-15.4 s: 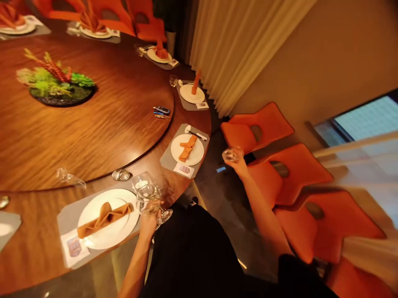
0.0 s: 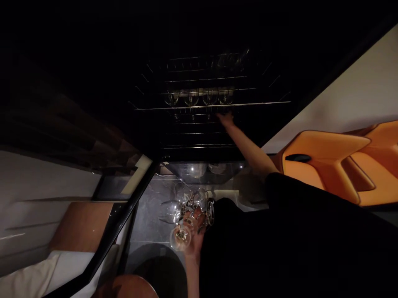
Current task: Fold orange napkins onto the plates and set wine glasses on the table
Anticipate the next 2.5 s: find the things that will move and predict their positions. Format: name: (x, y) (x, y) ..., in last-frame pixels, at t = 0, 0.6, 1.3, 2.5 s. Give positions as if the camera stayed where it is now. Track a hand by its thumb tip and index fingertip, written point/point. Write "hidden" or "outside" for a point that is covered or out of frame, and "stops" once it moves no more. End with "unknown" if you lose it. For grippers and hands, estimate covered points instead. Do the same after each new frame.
bunch of clear wine glasses: (190, 218) (181, 226) (192, 224) (185, 226)
clear wine glass: (225, 101) (233, 135) (197, 205) hidden
left hand: (178, 224)/(186, 215) (165, 234)/(182, 225) (180, 221)/(194, 228) (176, 241)/(179, 236)
right hand: (212, 112)/(216, 111) (222, 145)/(232, 150) (212, 230)/(207, 221) (198, 119)/(199, 117)

